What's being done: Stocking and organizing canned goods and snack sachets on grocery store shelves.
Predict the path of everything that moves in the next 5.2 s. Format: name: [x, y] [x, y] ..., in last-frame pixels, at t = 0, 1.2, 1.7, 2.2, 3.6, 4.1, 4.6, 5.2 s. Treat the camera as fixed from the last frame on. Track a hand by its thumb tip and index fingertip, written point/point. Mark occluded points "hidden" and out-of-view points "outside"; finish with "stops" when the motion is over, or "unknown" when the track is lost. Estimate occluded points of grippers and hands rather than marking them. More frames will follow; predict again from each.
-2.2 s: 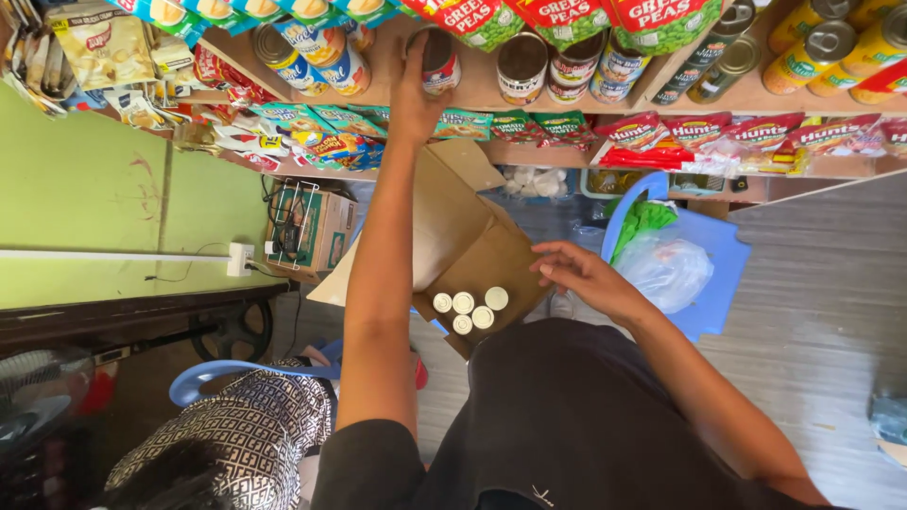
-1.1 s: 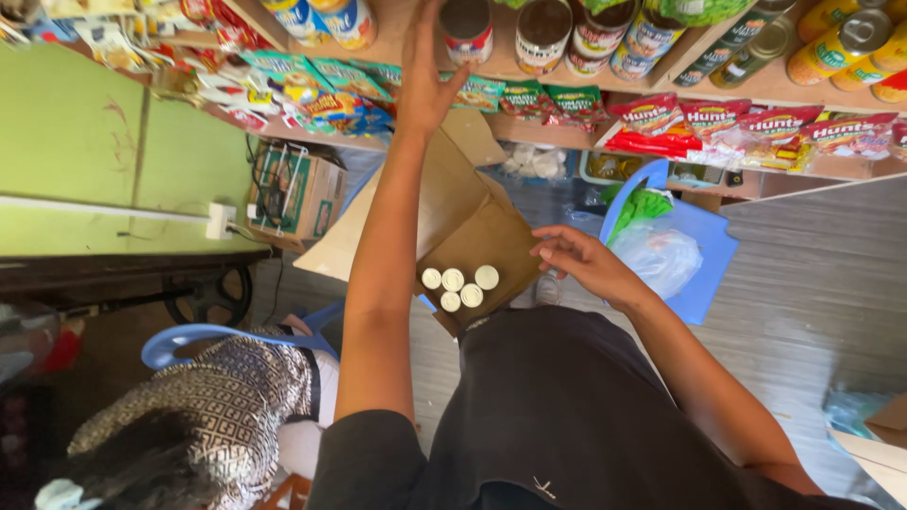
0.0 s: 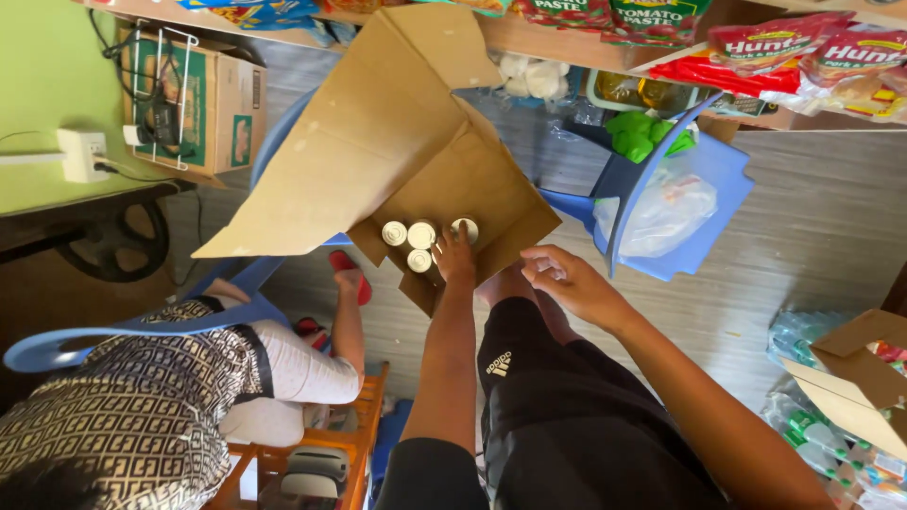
red and white can: [465, 231] [587, 309] [578, 309] [491, 66] outside outside outside hidden
left hand: [464, 250]/[460, 220] [518, 323]/[524, 279] [579, 363]/[542, 285] [529, 149]/[400, 10] outside outside outside outside
right hand: [530, 277]/[524, 259] [646, 308]/[588, 304] [633, 286]/[565, 323] [638, 288]/[570, 259] [619, 297]/[581, 269] [620, 301]/[583, 274] [617, 307]/[578, 279] [605, 316]/[566, 285]

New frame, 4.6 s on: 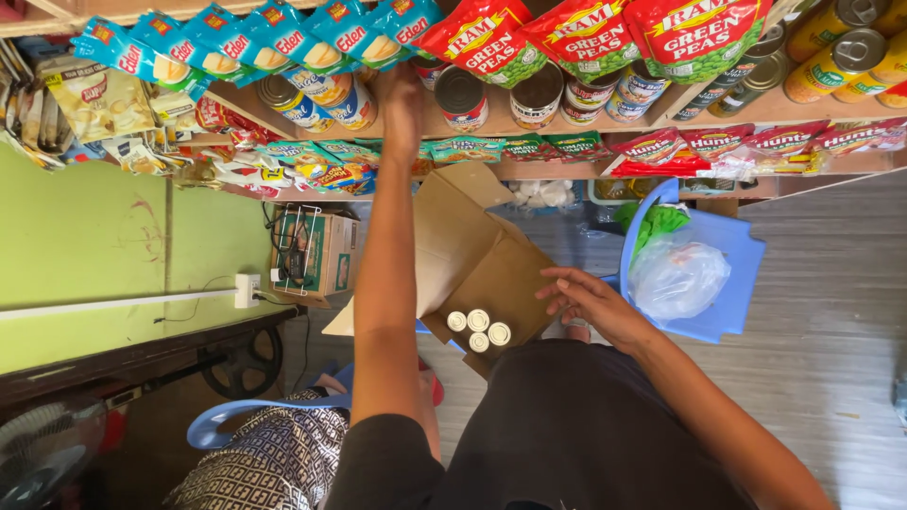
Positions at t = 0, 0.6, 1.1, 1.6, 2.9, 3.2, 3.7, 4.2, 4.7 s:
white Liberty can: [478, 320] [478, 320] [478, 320] hidden [474, 299] [525, 303] [529, 289] [472, 167] [541, 88]
left hand: [410, 77]/[408, 48] [446, 59]/[463, 45] [451, 57]/[465, 36] [445, 222]/[453, 227] [486, 314]/[462, 295] [521, 333]/[500, 297] [535, 294]/[505, 264] [497, 191]/[453, 129] [548, 105]/[531, 66]
right hand: [563, 282]/[542, 274] [554, 287]/[534, 279] [557, 286]/[537, 279] [550, 289]/[535, 284] [545, 320]/[539, 315] [554, 289]/[537, 281] [537, 322]/[547, 268] [557, 313]/[558, 266] [573, 315]/[568, 277]

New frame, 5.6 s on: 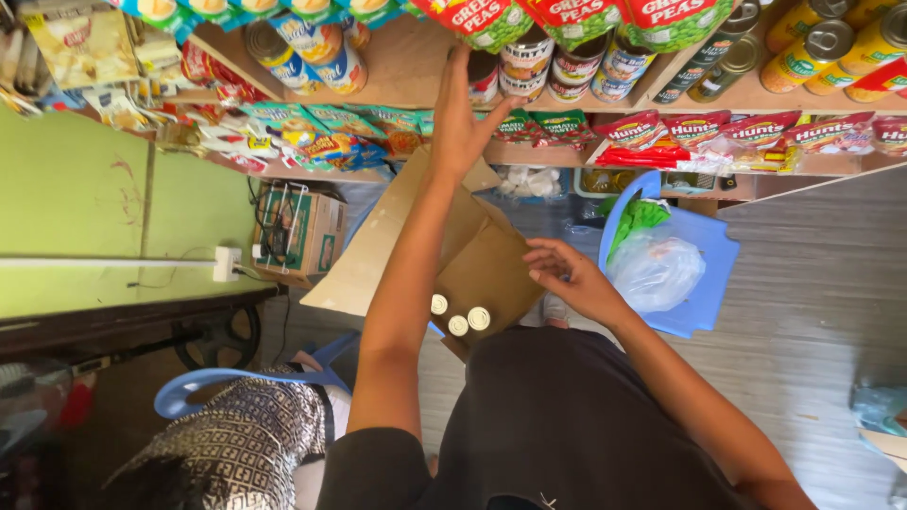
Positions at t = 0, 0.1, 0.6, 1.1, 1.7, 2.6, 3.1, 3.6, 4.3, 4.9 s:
white Liberty can: [479, 319] [479, 319] [479, 319] [480, 311] [483, 300] [435, 118] [456, 61] [466, 65] stops
left hand: [513, 98]/[472, 42] [492, 134]/[459, 93] [451, 295]/[449, 291] [489, 317]/[468, 299] [482, 321]/[465, 283] [454, 151]/[402, 101] [461, 79]/[430, 23] [471, 84]/[444, 20] [463, 129]/[421, 77] [447, 291]/[439, 280]
right hand: [535, 276]/[529, 244] [535, 272]/[528, 243] [510, 295]/[505, 286] [516, 298]/[511, 291] [514, 290]/[510, 272] [536, 251]/[526, 226] [552, 264]/[542, 241] [533, 265]/[522, 243] [530, 262]/[520, 246] [501, 287]/[495, 267]

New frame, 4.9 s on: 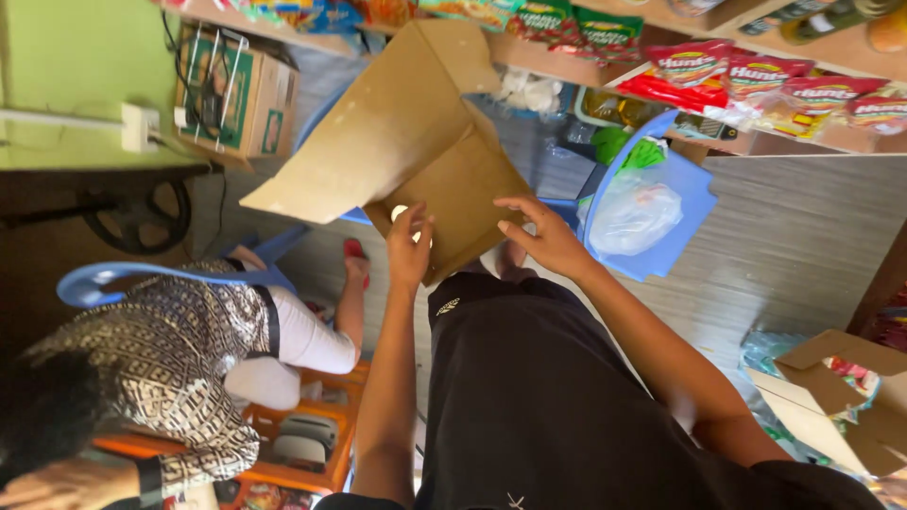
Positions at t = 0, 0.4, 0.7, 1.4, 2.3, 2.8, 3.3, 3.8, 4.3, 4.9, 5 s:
small brown-label can: [418, 237] [421, 245] [422, 244] [468, 229] [618, 146] outside outside outside [564, 149] [594, 178] [594, 187]
left hand: [431, 217]/[423, 203] [431, 243]/[417, 236] [436, 240]/[411, 232] [462, 241]/[455, 212] [635, 199]/[612, 142] outside [450, 28]/outside outside [505, 117]/[543, 103] [534, 166]/[608, 82] [498, 102]/[589, 59]
right hand: [503, 229]/[498, 203] [485, 233]/[481, 213] [481, 233]/[479, 217] [508, 248]/[508, 225] [603, 196]/[671, 136] [585, 214]/[615, 162] [572, 215]/[588, 172] [533, 211]/[537, 173] [546, 186]/[596, 106] [595, 203]/[610, 140] [579, 223]/[614, 143]

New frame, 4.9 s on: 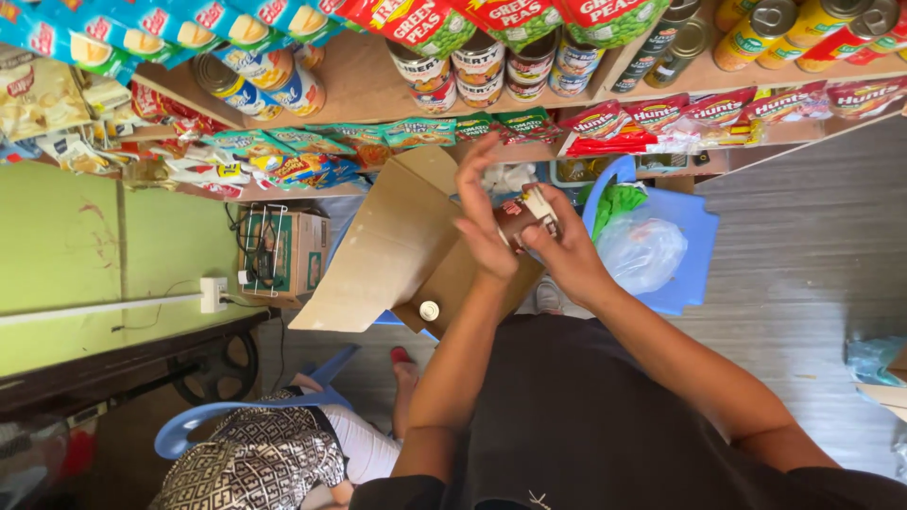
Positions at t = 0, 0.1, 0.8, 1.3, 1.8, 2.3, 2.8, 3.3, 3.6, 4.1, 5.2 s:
small brown-label can: [526, 217] [523, 222] [541, 205] [575, 182] [612, 193] [593, 188] [593, 182] [561, 187] [533, 156] [530, 94] hidden
stack of small brown-label cans: [529, 69] [529, 69] [529, 69] [529, 69] [530, 59] [527, 52] [527, 52] [525, 46] [525, 46] [525, 46] hidden
left hand: [453, 215]/[492, 152] [433, 186]/[488, 143] [474, 185]/[511, 163] [496, 123]/[524, 104] [489, 90]/[525, 74] [505, 73]/[527, 52] [510, 89]/[516, 63] [562, 201]/[547, 169] [543, 181]/[524, 145] [535, 123]/[526, 86] [497, 240]/[495, 249]
right hand: [527, 233]/[530, 188] [518, 250]/[526, 189] [523, 244]/[555, 172] [549, 208]/[590, 159] [587, 214]/[635, 171] [570, 211]/[613, 165] [575, 206]/[608, 156] [558, 219]/[586, 164] [536, 189]/[560, 151] [532, 121]/[550, 98] [530, 242]/[529, 242]

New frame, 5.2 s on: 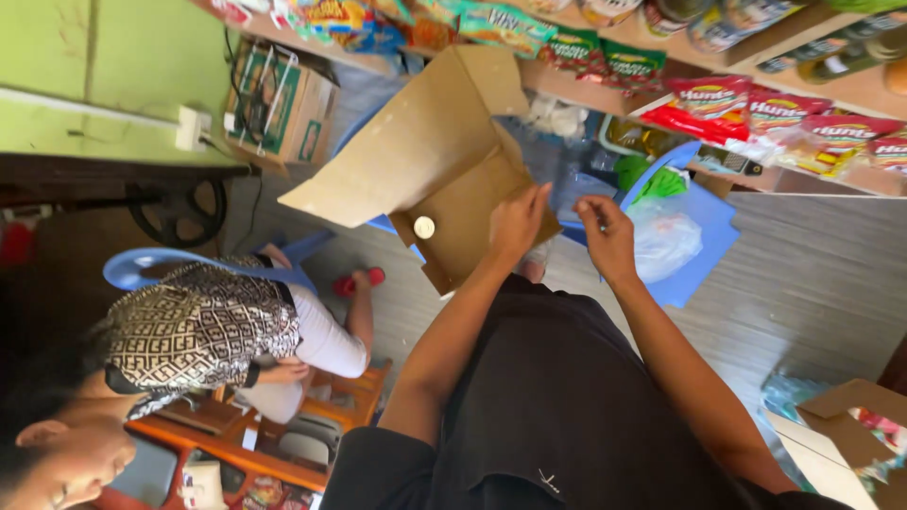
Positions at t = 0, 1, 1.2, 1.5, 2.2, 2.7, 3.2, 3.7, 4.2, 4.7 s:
small brown-label can: [424, 227] [443, 215] [482, 219] [552, 249] [659, 198] [713, 64] [732, 20] [716, 15] stops
left hand: [547, 190]/[539, 199] [448, 222]/[440, 205] [488, 238]/[474, 210] [535, 273]/[543, 233] [627, 215]/[622, 172] [686, 106]/[688, 51] [696, 53]/outside [687, 52]/[699, 2] [681, 34]/outside [668, 42]/outside
right hand: [582, 206]/[579, 204] [532, 262]/[531, 254] [538, 253]/[537, 240] [558, 248]/[552, 225] [614, 225]/[672, 186] [646, 157]/[710, 114] [644, 202]/[673, 169] [636, 203]/[657, 172] [630, 203]/[650, 173] [631, 205]/[651, 176]

